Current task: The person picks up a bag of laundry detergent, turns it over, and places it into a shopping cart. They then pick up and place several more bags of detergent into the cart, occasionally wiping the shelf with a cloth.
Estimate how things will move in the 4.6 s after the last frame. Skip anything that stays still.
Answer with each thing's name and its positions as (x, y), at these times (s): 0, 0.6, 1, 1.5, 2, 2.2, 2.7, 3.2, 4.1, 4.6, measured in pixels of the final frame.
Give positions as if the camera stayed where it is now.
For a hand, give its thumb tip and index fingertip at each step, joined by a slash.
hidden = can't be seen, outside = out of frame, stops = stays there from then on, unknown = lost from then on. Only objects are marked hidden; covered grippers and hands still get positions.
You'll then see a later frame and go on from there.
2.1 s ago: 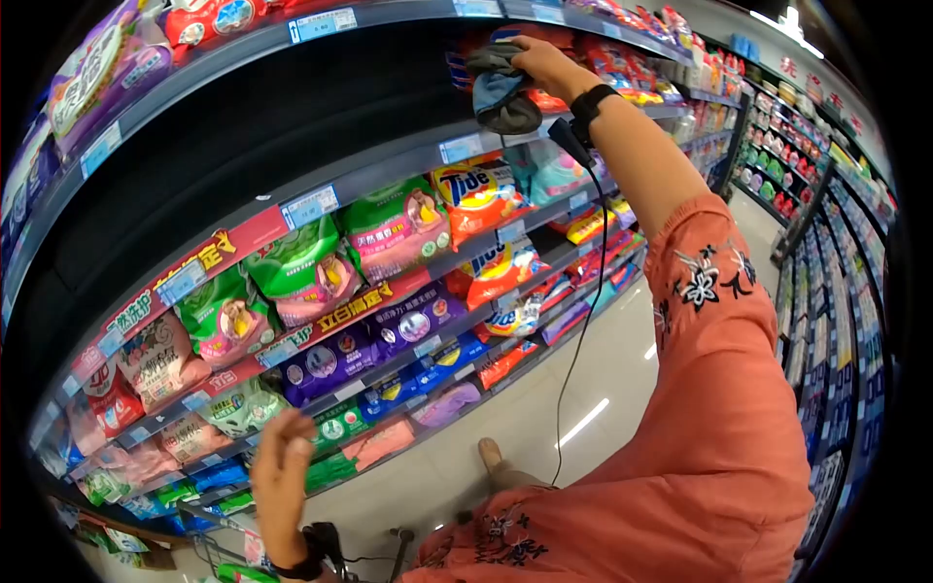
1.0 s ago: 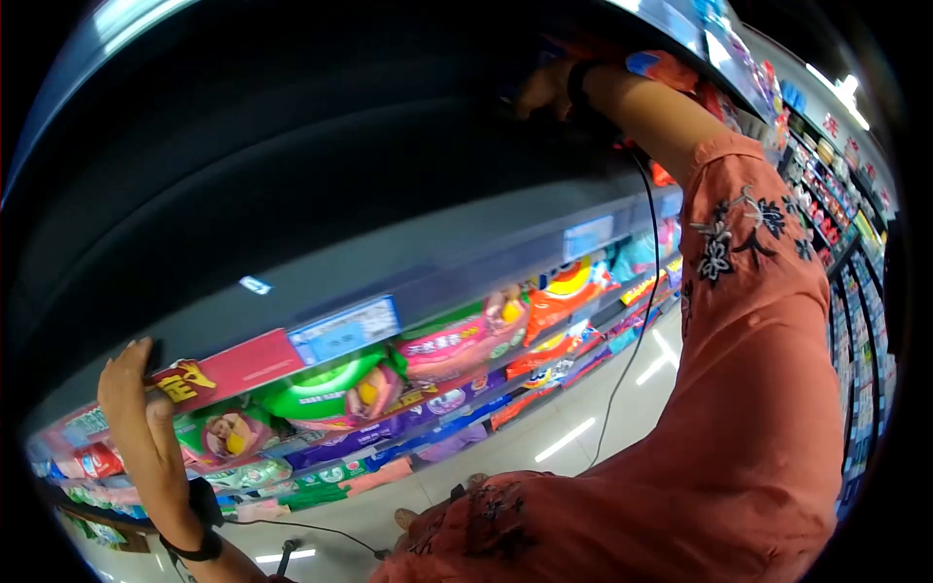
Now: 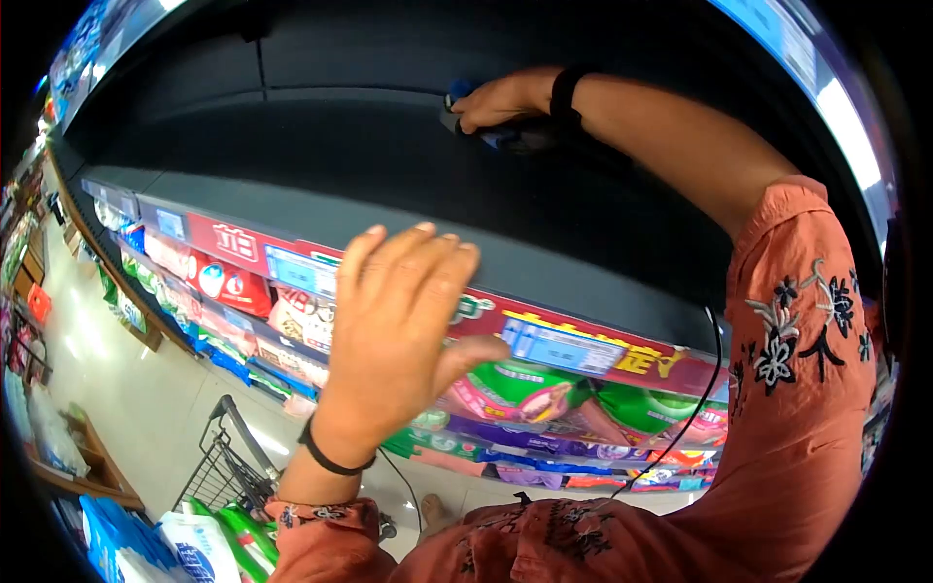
gray and blue cloth: (474, 120) (226, 148) (418, 126) (173, 167) (471, 121) (442, 123) (400, 213) (780, 336) (802, 337) (816, 352)
left hand: (505, 352)/(468, 254) (509, 356)/(465, 255) (489, 366)/(460, 260) (479, 363)/(444, 269) (482, 359)/(457, 267) (483, 352)/(461, 267) (460, 327)/(451, 274) (464, 308)/(454, 264) (450, 288)/(440, 252) (441, 273)/(429, 244)
right hand: (468, 130)/(458, 109) (240, 175)/(233, 156) (439, 149)/(428, 129) (190, 185)/(179, 173) (484, 139)/(472, 120) (425, 131)/(415, 113) (430, 237)/(408, 225) (795, 344)/(777, 325) (813, 345)/(810, 333) (813, 379)/(810, 366)

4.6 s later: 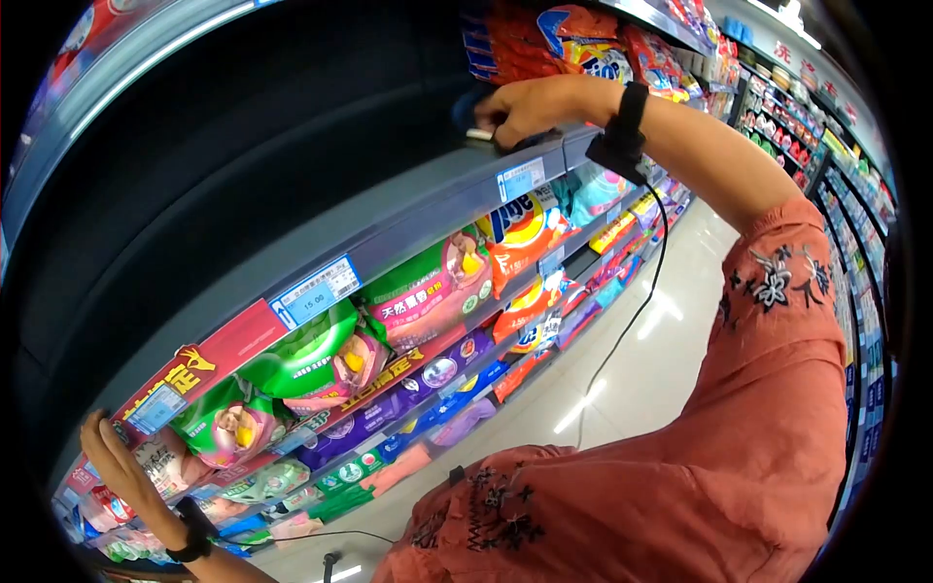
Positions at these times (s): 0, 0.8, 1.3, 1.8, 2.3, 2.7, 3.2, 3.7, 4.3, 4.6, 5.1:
gray and blue cloth: (478, 122) (513, 112) (469, 73) (329, 123) (196, 240) (400, 70) (528, 100) (519, 125) (540, 86) (524, 111) (452, 149)
left hand: (101, 425)/(97, 413) (100, 420)/(92, 406) (121, 464)/(106, 441) (103, 472)/(86, 458) (96, 461)/(77, 444) (82, 456)/(62, 422) (281, 309)/(261, 243) (441, 165)/(437, 150) (440, 132)/(418, 124) (439, 163)/(414, 164) (451, 137)/(424, 131)
right hand: (504, 146)/(494, 139) (522, 107)/(496, 99) (480, 76)/(479, 73) (341, 124)/(326, 118) (191, 227)/(185, 211) (423, 37)/(396, 24) (545, 74)/(534, 53) (513, 132)/(487, 104) (541, 62)/(513, 44) (526, 90)/(500, 73) (451, 127)/(407, 113)

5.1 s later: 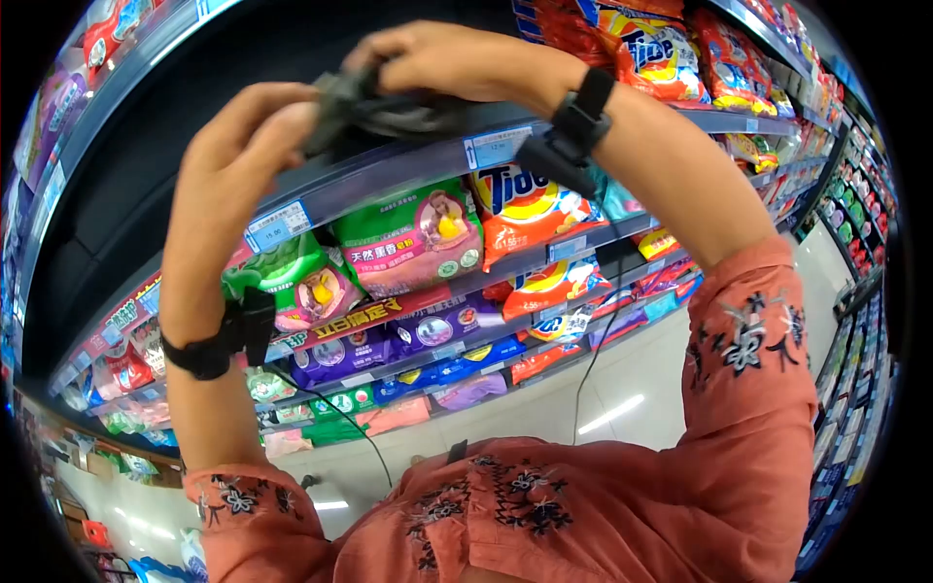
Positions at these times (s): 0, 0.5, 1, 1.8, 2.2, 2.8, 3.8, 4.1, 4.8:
gray and blue cloth: (364, 114) (301, 113) (180, 144) (73, 274) (81, 274) (100, 264) (258, 130) (379, 78) (298, 118)
left hand: (301, 110)/(314, 102) (188, 188)/(199, 159) (145, 144)/(154, 116) (65, 264)/(66, 267) (86, 262)/(83, 265) (112, 249)/(104, 254) (290, 117)/(270, 121) (418, 81)/(382, 83) (285, 147)/(289, 126)
right hand: (381, 91)/(357, 80) (327, 68)/(306, 66) (322, 119)/(308, 89) (362, 133)/(375, 122) (438, 128)/(455, 110) (346, 134)/(364, 136) (458, 175)/(450, 118) (528, 183)/(519, 133) (528, 170)/(513, 143)

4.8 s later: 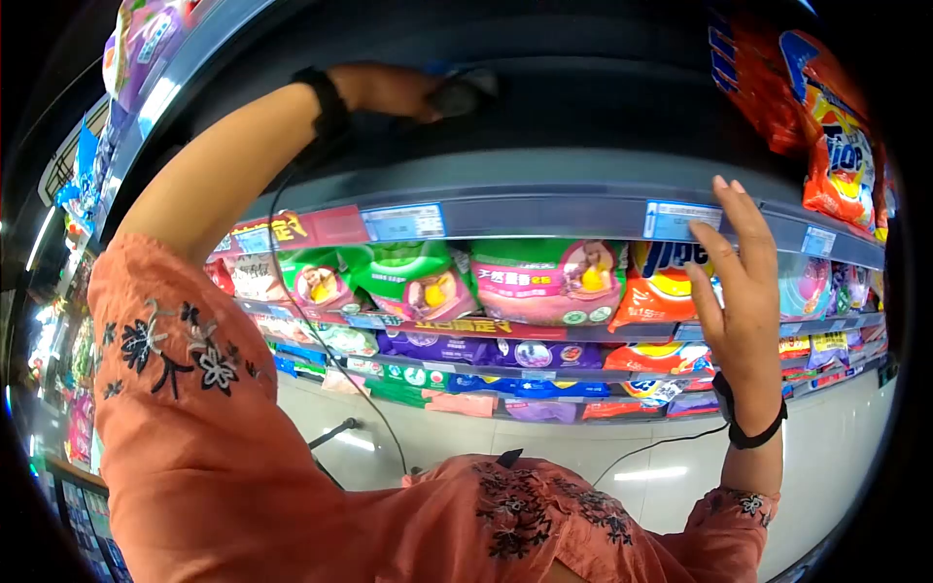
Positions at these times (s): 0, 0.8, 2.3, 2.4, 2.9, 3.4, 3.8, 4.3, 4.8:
gray and blue cloth: (459, 93) (169, 188) outside outside outside (184, 568) (174, 521) (169, 496) (172, 471)
loaded metal shopping cart: (287, 531) (287, 531) (287, 531) (287, 531) (287, 531) (287, 531) (263, 533) (262, 520) (274, 513)
left hand: (437, 122)/(446, 99) (159, 202)/(164, 198) outside outside outside (184, 575)/(186, 572) (174, 529)/(176, 525) (170, 503)/(170, 499) (171, 477)/(174, 473)
right hand: (705, 266)/(703, 230) (527, 296)/(513, 268) outside outside outside/(280, 580) (269, 576)/(281, 561) (242, 569)/(265, 573) (236, 563)/(248, 561) (233, 564)/(249, 566)

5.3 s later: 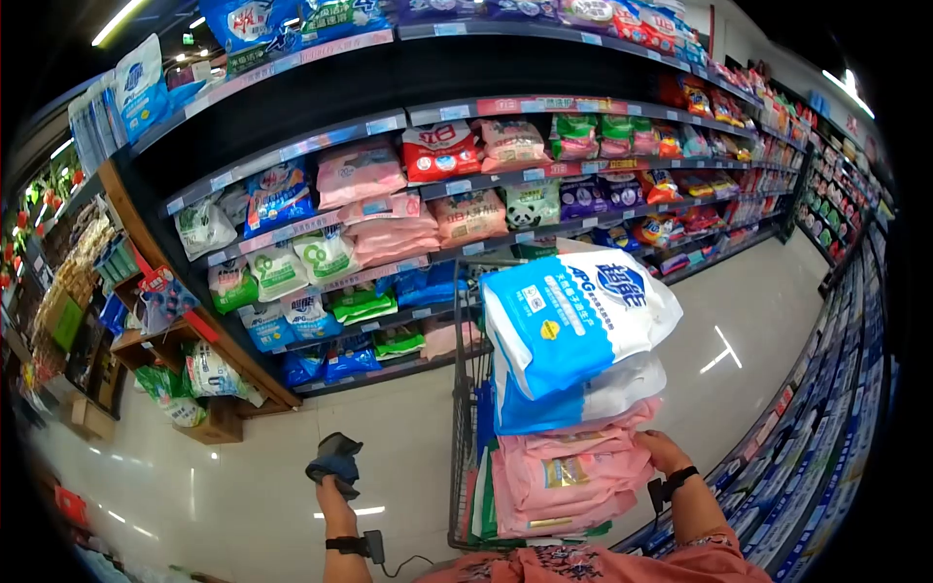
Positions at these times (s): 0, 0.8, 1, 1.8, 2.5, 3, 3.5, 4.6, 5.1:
gray and blue cloth: (335, 463) (211, 334) (177, 290) (172, 181) (217, 151) (251, 132) (352, 100) (279, 136) (175, 194)
loaded metal shopping cart: (532, 415) (516, 412) (522, 371) stops
left hand: (331, 474)/(334, 467) (204, 342)/(212, 336) (168, 302)/(174, 297) (166, 183)/(165, 179) (203, 164)/(202, 161) (258, 136)/(255, 138) (359, 105)/(359, 102) (273, 136)/(279, 135) (180, 186)/(174, 190)
right hand: (635, 435)/(631, 440) (443, 468)/(459, 470) (359, 418)/(377, 414) (323, 293)/(333, 293) (311, 273)/(323, 278) (336, 269)/(345, 274) (366, 258)/(371, 266) (338, 265)/(344, 268) (306, 276)/(315, 282)

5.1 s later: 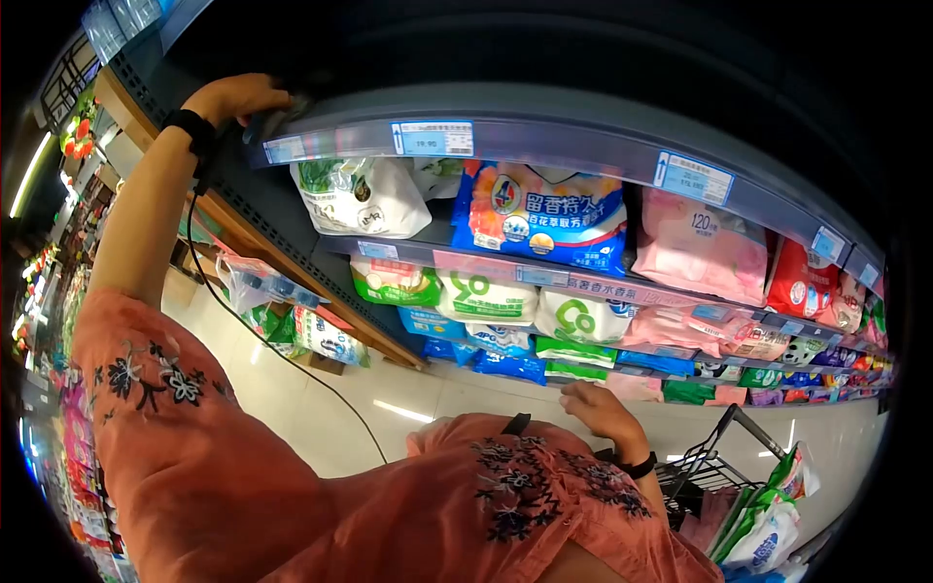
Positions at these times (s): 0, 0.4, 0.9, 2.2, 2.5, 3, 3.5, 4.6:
gray and blue cloth: (284, 105) (290, 97) (242, 82) (660, 489) (701, 506) (693, 525) (693, 525) hidden
left hand: (292, 97)/(280, 98) (269, 105)/(267, 100) (205, 92)/(218, 74) (663, 435)/(660, 436) (729, 467)/(733, 464) (727, 516)/(735, 501) unknown
right hand: (564, 401)/(567, 394) (549, 406)/(551, 400) (558, 404)/(561, 399) (664, 526)/(656, 524) (652, 537)/(652, 528) unknown

